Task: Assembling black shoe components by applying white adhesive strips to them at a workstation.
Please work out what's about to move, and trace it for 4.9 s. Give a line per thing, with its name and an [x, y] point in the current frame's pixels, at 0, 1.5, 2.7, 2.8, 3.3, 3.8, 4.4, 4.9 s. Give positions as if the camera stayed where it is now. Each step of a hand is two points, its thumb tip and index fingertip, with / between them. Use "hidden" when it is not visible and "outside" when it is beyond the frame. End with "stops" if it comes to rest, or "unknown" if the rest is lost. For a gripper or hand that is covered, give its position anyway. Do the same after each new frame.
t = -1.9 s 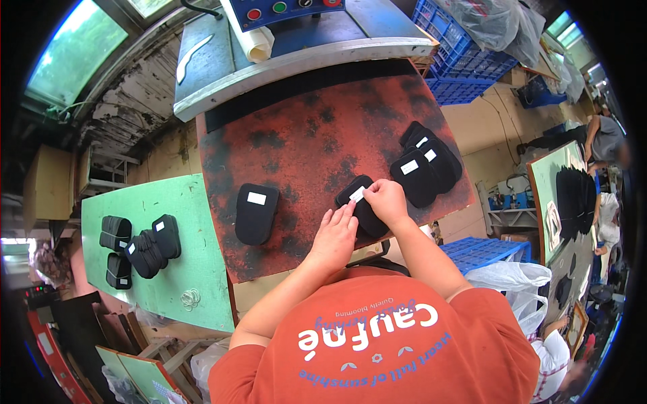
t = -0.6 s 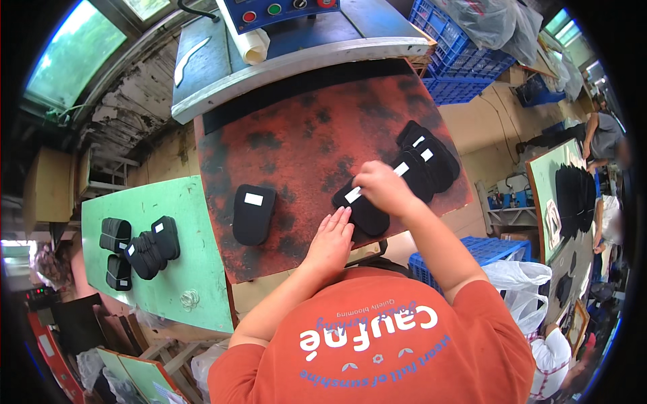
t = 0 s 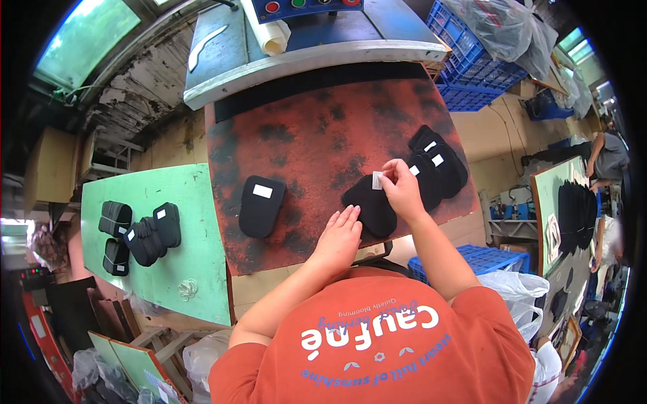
white adhesive strip: [378, 181] [363, 194] [411, 173] stops
white adhesive strip: hidden hidden [359, 196] [358, 198] [373, 184] [362, 197] stops
right hand: [378, 180]/[379, 179] [369, 192]/[373, 195] [366, 194]/[364, 190] [359, 195]/[356, 192] [375, 186]/[375, 183] [366, 192]/[369, 194] [367, 192]/[371, 194] [369, 191]/[374, 187]

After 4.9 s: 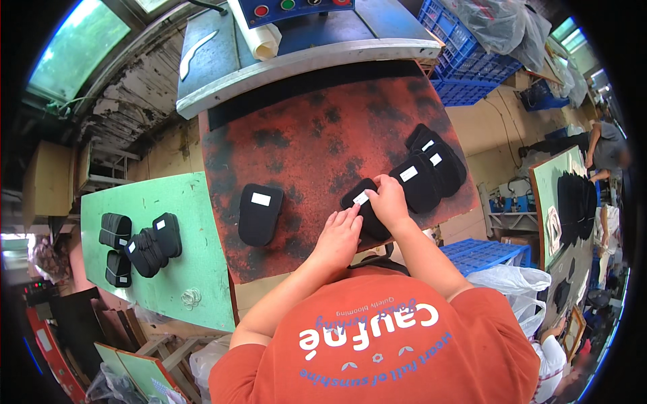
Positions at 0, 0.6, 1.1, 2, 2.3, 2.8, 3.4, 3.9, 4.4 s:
black shoe piece: [368, 210] [413, 183] [416, 181] [416, 181] [416, 181] [416, 181] [416, 181] hidden hidden
black shoe piece: hidden [367, 211] [367, 211] [367, 211] [367, 211] [368, 209] [366, 211] [416, 182] [422, 178]
white adhesive strip: [361, 198] [409, 171] [410, 170] [410, 170] [410, 170] [410, 170] [410, 170] hidden hidden
white adhesive strip: hidden [360, 198] [356, 202] [358, 198] [358, 199] [360, 197] [358, 198] [413, 167] [415, 167]
right hand: [367, 192]/[372, 187] [408, 168]/[413, 162] [356, 199]/[356, 196] [362, 195]/[364, 197] [362, 195]/[364, 197] [366, 194]/[371, 186] [365, 195]/[370, 192] [418, 162]/[423, 160] [359, 203]/[357, 200]

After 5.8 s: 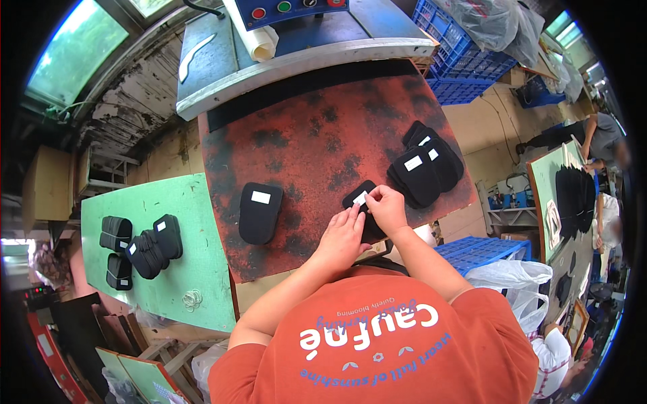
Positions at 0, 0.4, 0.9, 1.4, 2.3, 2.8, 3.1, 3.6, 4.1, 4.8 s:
stack of black shoe pieces: [260, 213] [260, 213] [260, 213] [294, 214] [304, 223] [299, 227] stops
black shoe piece: [368, 212] [368, 212] [384, 205] [416, 178] stops
white adhesive strip: [361, 199] [361, 199] [377, 194] [409, 164] stops
white adhesive strip: [261, 197] [261, 197] [261, 197] [291, 205] [292, 199] [308, 191] [293, 210] [286, 217] [286, 217] [292, 214]
left hand: [366, 248]/[359, 215] [365, 247]/[359, 215] [313, 217]/[305, 201] [298, 223]/[279, 214] [298, 223]/[273, 214] [284, 239]/[276, 230] [289, 249]/[286, 237] [293, 249]/[291, 235] [300, 253]/[293, 228] [292, 250]/[285, 231]
right hand: [366, 197]/[368, 201] [366, 195]/[370, 200] [392, 186]/[398, 181] [309, 214]/[313, 186] [299, 202]/[299, 196] [316, 191]/[316, 186] [304, 204]/[306, 202] [298, 212]/[304, 215] [298, 212]/[305, 215] [307, 205]/[313, 202]

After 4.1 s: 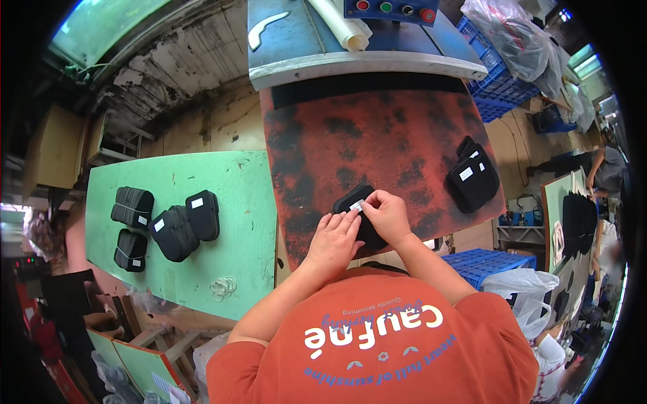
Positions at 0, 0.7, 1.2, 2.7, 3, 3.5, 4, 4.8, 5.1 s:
black shoe piece: [363, 219] [365, 218] [413, 187] [413, 187] [413, 187] [413, 187] [413, 187] hidden hidden
black shoe piece: hidden hidden [364, 218] [364, 218] [364, 218] [364, 218] [366, 218] [414, 189] [414, 189]
white adhesive strip: [357, 207] [359, 205] [406, 175] [406, 175] [406, 175] [406, 175] [406, 175] hidden hidden
white adhesive strip: hidden hidden [356, 206] [357, 205] [356, 205] [360, 204] [358, 205] [408, 179] [408, 179]
white adhesive strip: hidden hidden hidden hidden hidden hidden hidden [352, 210] [368, 196]
right hand: [362, 204]/[368, 207] [370, 198]/[377, 196] [368, 200]/[366, 195] [362, 203]/[365, 207] [362, 205]/[364, 208] [366, 202]/[370, 205] [367, 200]/[376, 199] [354, 207]/[354, 203] [369, 192]/[371, 192]

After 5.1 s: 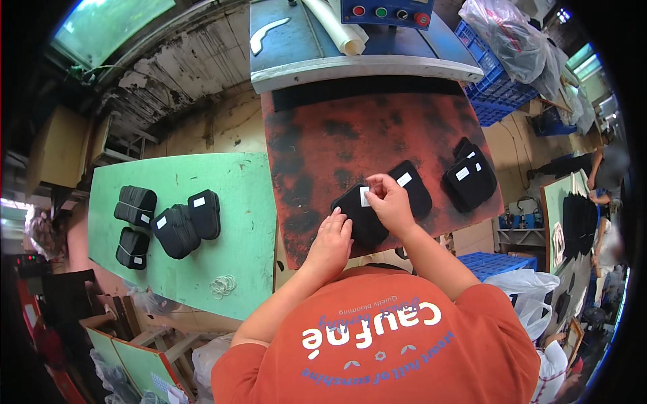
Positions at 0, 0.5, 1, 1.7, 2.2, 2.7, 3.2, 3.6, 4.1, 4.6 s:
black shoe piece: [361, 217] [361, 217] [361, 217] [361, 217] [361, 217] [366, 215] [407, 190] stops
white adhesive strip: [365, 196] [356, 203] [354, 203] [353, 205] [354, 204] [358, 203] [397, 181] stops
white adhesive strip: hidden hidden hidden hidden hidden hidden [350, 207] [365, 196] [357, 201] [349, 203]
right hand: [366, 193]/[368, 192] [360, 200]/[361, 201] [360, 203]/[362, 207] [359, 205]/[362, 208] [361, 201]/[365, 206] [371, 196]/[378, 193] [353, 205]/[353, 202] [363, 196]/[366, 195] [361, 199]/[360, 197] [356, 204]/[356, 192]

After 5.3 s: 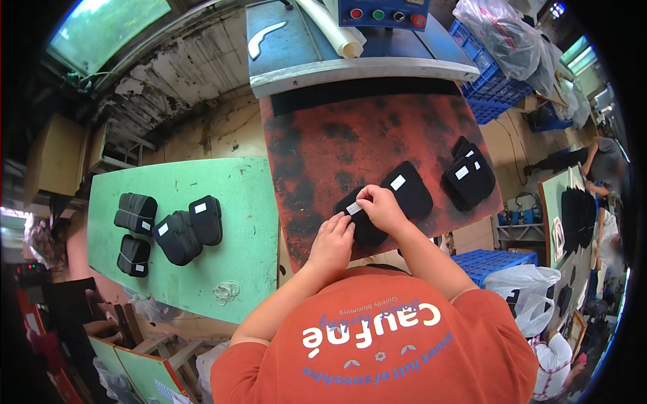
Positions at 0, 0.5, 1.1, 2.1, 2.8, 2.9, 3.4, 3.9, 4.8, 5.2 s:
black shoe piece: [363, 219] [363, 219] [361, 220] [405, 193] stops
white adhesive strip: [354, 208] [353, 207] [354, 207] [394, 183] stops
white adhesive strip: hidden hidden hidden [351, 210] [352, 215] [351, 221] [354, 239] [358, 219] [355, 206] [354, 207]
left hand: [349, 241]/[351, 225] [351, 241]/[353, 221] [348, 242]/[352, 223] [350, 245]/[353, 224] [348, 224]/[344, 221] [347, 228]/[343, 228] [342, 240]/[340, 241] [341, 233]/[340, 226] [349, 241]/[353, 223] [348, 244]/[353, 224]
right hand: [358, 203]/[359, 202] [356, 200]/[358, 199] [362, 198]/[368, 185] [353, 205]/[352, 204] [357, 213]/[357, 206] [355, 220]/[355, 212] [355, 234]/[356, 232] [361, 214]/[364, 214] [360, 201]/[366, 196] [360, 200]/[369, 193]

